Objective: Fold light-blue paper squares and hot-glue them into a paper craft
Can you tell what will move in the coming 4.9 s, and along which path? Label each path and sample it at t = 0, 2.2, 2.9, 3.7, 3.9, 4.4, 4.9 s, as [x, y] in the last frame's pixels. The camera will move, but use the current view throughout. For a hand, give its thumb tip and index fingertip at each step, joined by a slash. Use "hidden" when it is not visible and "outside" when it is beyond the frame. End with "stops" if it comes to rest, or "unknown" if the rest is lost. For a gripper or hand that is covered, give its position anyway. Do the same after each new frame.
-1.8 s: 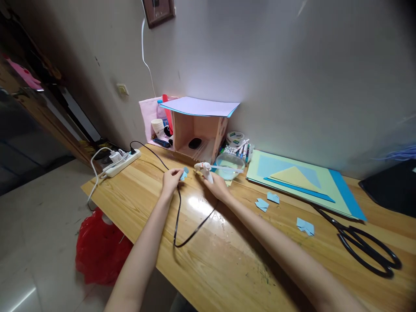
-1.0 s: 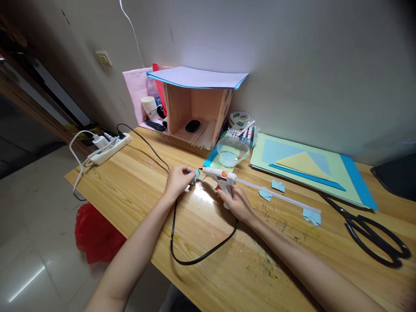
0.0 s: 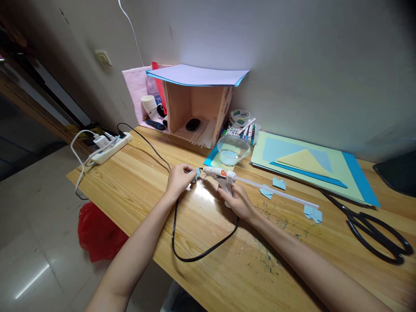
white hot glue gun: [221, 176] [188, 153] stops
folded light-blue paper piece: [197, 174] [255, 189] [263, 201] [269, 202] [267, 203] [265, 205] [263, 206]
left hand: [196, 172]/[196, 174] [259, 180]/[255, 183] [264, 197]/[264, 200] [267, 205]/[260, 194] [266, 204]/[257, 192] [266, 204]/[257, 190] [265, 207]/[257, 192]

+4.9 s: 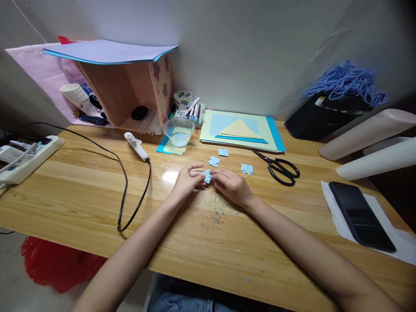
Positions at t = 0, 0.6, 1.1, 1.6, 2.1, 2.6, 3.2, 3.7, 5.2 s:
right hand: [215, 181]/[210, 183] [216, 172]/[214, 171] [213, 179]/[212, 181] [211, 180]/[214, 182] [212, 179]/[213, 181] [212, 180]/[216, 183] [211, 179]/[216, 183] [211, 180]/[215, 183] [211, 179]/[214, 178]

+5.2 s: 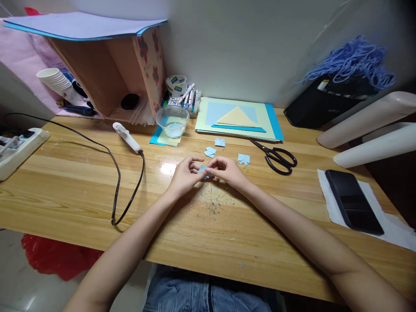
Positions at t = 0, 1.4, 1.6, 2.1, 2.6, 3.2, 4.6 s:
right hand: [206, 170]/[209, 169] [208, 166]/[208, 168] [208, 167]/[207, 169] [210, 163]/[210, 167] stops

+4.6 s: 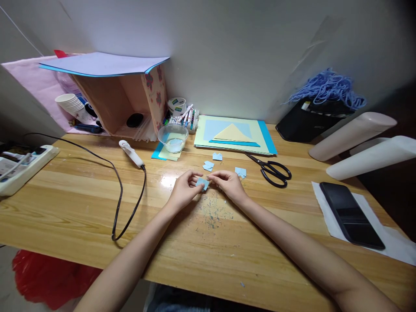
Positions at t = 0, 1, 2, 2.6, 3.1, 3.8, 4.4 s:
folded light-blue paper piece: [203, 185] [202, 185] [203, 186] [202, 185] [201, 184] [192, 177] [202, 174]
left hand: [204, 185]/[202, 177] [203, 185]/[203, 177] [206, 187]/[205, 178] [203, 186]/[204, 177] [201, 185]/[202, 176] [192, 178]/[194, 171] [198, 180]/[203, 179]
right hand: [209, 177]/[209, 178] [209, 178]/[214, 179] [208, 180]/[207, 184] [213, 173]/[213, 178] [208, 179]/[213, 180] [179, 132]/[177, 134] [204, 171]/[206, 173]

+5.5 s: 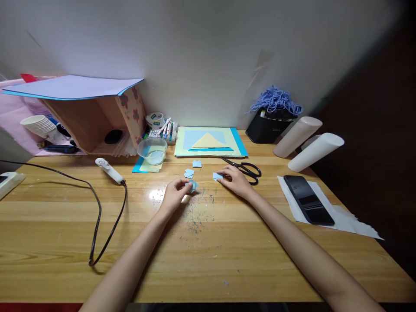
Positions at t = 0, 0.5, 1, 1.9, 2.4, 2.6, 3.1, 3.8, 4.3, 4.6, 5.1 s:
folded light-blue paper piece: [194, 185] [193, 186] [194, 187] [200, 192] stops
folded light-blue paper piece: [217, 176] [210, 186] [211, 185] [207, 190] stops
left hand: [195, 183]/[193, 184] [194, 184]/[192, 186] [195, 185]/[193, 186] [201, 190]/[199, 191] [203, 191]/[200, 192] [203, 191]/[201, 192] [203, 192]/[200, 190] [202, 191]/[195, 187] [201, 188]/[197, 187] [200, 188]/[198, 191] [200, 188]/[198, 192]
right hand: [219, 179]/[216, 174] [214, 188]/[216, 188] [212, 188]/[213, 183] [207, 193]/[212, 188] [206, 194]/[212, 190] [206, 194]/[212, 191] [207, 193]/[212, 190] [206, 191]/[212, 192] stops

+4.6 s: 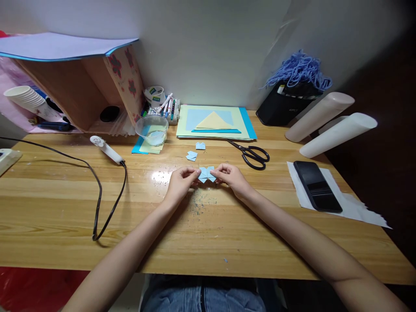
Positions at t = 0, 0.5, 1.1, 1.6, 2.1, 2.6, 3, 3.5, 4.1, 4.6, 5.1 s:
white hot glue gun: [107, 149] [107, 149] [107, 149] [107, 149] [107, 149] [107, 149] [107, 149] [107, 149] [107, 149] [103, 153] [184, 157]
folded light-blue paper piece: [203, 174] [203, 175] [204, 175] [203, 175] [203, 175] [202, 177] [202, 177] [200, 180] [84, 181] [93, 191] [118, 187]
folded light-blue paper piece: [211, 174] [211, 175] [211, 175] [210, 175] [210, 175] [209, 176] [208, 177] [207, 180] [90, 177] [98, 188] [123, 186]
left hand: [203, 171]/[200, 174] [203, 171]/[200, 175] [203, 172]/[200, 175] [204, 172]/[200, 173] [204, 174]/[201, 173] [205, 176]/[201, 176] [207, 177]/[202, 181] [205, 182]/[202, 183] [83, 184]/[87, 181] [93, 197]/[95, 196] [114, 193]/[117, 191]
right hand: [211, 172]/[216, 175] [210, 172]/[215, 176] [209, 173]/[215, 176] [209, 173]/[214, 175] [209, 173]/[215, 176] [209, 174]/[215, 176] [209, 175]/[214, 177] [207, 179]/[211, 178] [168, 178]/[169, 176] [107, 163]/[110, 161] [186, 171]/[185, 166]

